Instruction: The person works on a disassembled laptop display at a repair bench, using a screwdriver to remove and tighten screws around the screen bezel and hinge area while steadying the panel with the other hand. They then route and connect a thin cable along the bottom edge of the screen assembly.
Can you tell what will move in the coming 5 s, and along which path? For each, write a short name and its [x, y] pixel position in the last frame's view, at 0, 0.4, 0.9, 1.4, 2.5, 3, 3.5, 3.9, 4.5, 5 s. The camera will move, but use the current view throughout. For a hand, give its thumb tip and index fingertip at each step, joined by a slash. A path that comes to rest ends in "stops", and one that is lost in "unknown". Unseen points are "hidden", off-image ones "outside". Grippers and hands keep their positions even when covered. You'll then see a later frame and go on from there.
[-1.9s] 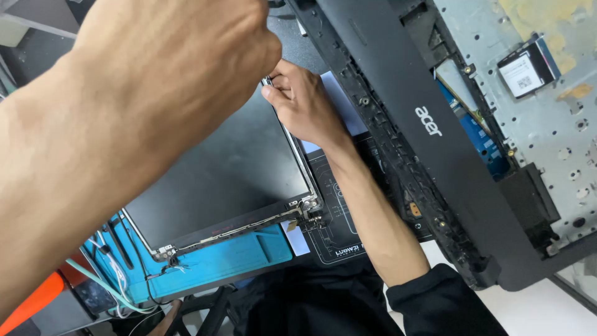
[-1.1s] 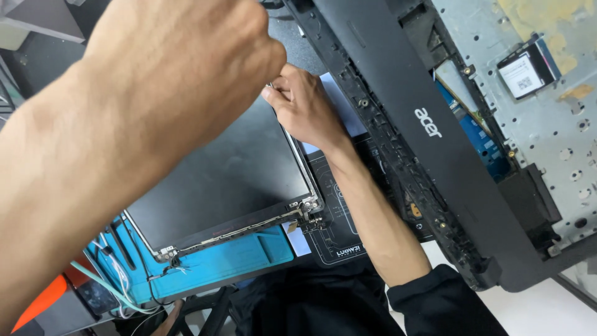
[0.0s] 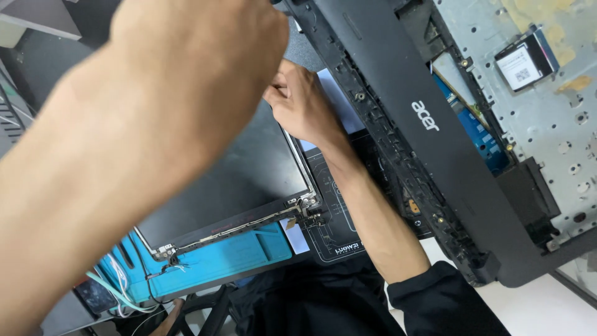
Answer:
black-handled screwdriver: hidden hidden hidden hidden [144, 86] [170, 93] [197, 89] [209, 88] [221, 85] [225, 201]
left hand: [231, 57]/[215, 71] [189, 46]/[184, 64] [194, 57]/[182, 70] [168, 43]/[163, 31] [130, 95]/[97, 110] [160, 107]/[124, 121] [173, 99]/[156, 100] [174, 103]/[157, 100] [164, 117]/[162, 103] [173, 249]/[189, 208]
right hand: [267, 85]/[261, 74] [258, 85]/[258, 80] [261, 88]/[261, 84] [258, 86]/[260, 84] [253, 103]/[248, 87] [255, 102]/[245, 77] [255, 99]/[245, 75] [257, 97]/[246, 76] [258, 94]/[246, 77] [262, 92]/[261, 54]

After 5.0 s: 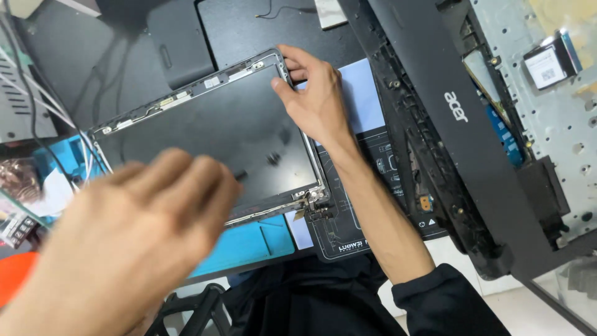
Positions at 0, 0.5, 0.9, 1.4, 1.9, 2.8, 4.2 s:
black-handled screwdriver: [240, 176] [205, 225] [115, 268] [122, 268] [119, 264] [130, 256] [138, 253]
left hand: [181, 218]/[204, 178] [168, 271]/[175, 233] [94, 312]/[96, 291] [108, 299]/[106, 283] [97, 298]/[99, 287] [109, 274]/[115, 263] [115, 280]/[113, 263]
right hand: [277, 82]/[281, 45] [284, 65]/[280, 34] [290, 50]/[285, 20] [298, 31]/[286, 8] [291, 38]/[286, 10] [188, 234]/[169, 218] [191, 231]/[182, 220]

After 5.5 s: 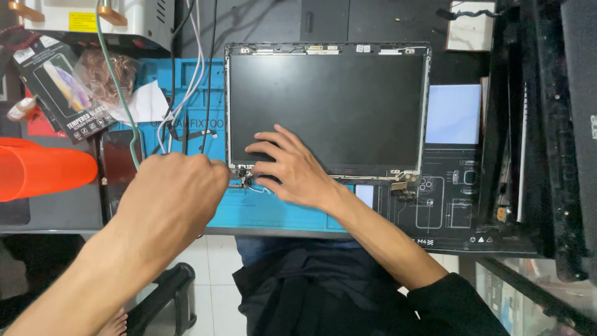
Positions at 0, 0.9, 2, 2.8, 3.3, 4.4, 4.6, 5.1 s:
black-handled screwdriver: [232, 174] [241, 177] [236, 177] [245, 180] [237, 179] [232, 180] [228, 178] [211, 183]
left hand: [200, 194]/[204, 190] [208, 192]/[222, 168] [203, 195]/[210, 183] [205, 203]/[213, 186] [201, 197]/[207, 197] [194, 199]/[207, 178] [198, 195]/[194, 187] [209, 198]/[191, 184]

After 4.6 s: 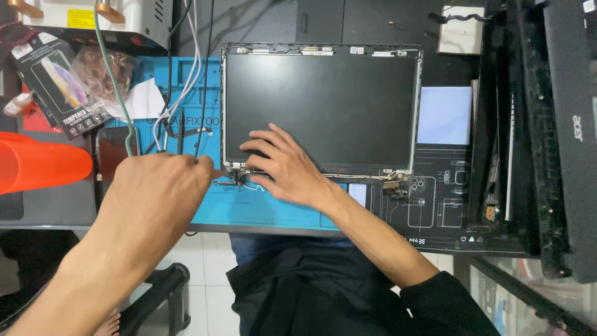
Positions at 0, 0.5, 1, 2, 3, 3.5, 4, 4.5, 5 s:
black-handled screwdriver: [224, 174] [207, 178] [198, 176] [196, 177] [215, 172] [220, 167] [217, 172] [226, 171] [219, 177]
left hand: [194, 190]/[190, 181] [205, 192]/[187, 178] [184, 190]/[179, 176] [164, 199]/[179, 182] [185, 190]/[202, 173] [188, 180]/[198, 165] [194, 181]/[184, 181] [195, 190]/[206, 175] [192, 191]/[192, 191]

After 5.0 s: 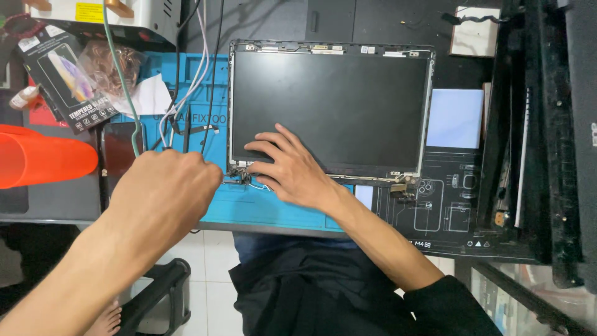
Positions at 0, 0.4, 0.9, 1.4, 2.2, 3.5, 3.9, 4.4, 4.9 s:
black-handled screwdriver: [225, 175] [232, 175] [230, 174] [234, 171] [239, 172] [232, 173] [224, 173] [217, 175] [209, 174]
left hand: [197, 188]/[197, 188] [207, 188]/[210, 182] [203, 184]/[208, 169] [198, 183]/[202, 182] [206, 186]/[208, 188] [197, 191]/[214, 171] [210, 184]/[199, 174] [190, 208]/[195, 173] [195, 185]/[190, 176]

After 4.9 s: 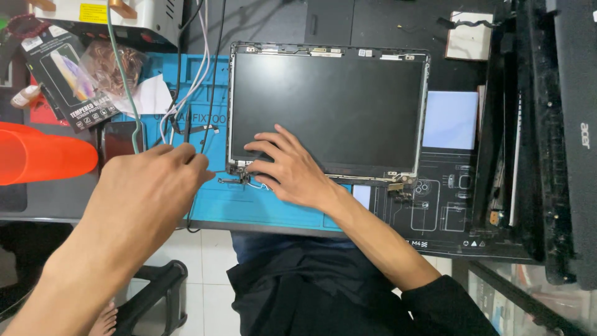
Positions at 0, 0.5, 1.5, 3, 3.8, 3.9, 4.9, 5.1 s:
black-handled screwdriver: [210, 172] [201, 177] [192, 174] [158, 166] [178, 237] [176, 226] [178, 189] [185, 183]
left hand: [195, 182]/[190, 174] [189, 193]/[174, 182] [181, 185]/[172, 179] [141, 172]/[146, 162] [179, 242]/[174, 234] [172, 234]/[167, 225] [160, 207]/[167, 189] [168, 211]/[180, 191]
right hand: [259, 183]/[251, 173] [255, 180]/[252, 162] [257, 185]/[254, 171] [262, 185]/[249, 174] [277, 191]/[250, 180] [275, 189]/[249, 183] [266, 188]/[241, 176] [266, 187]/[240, 176]

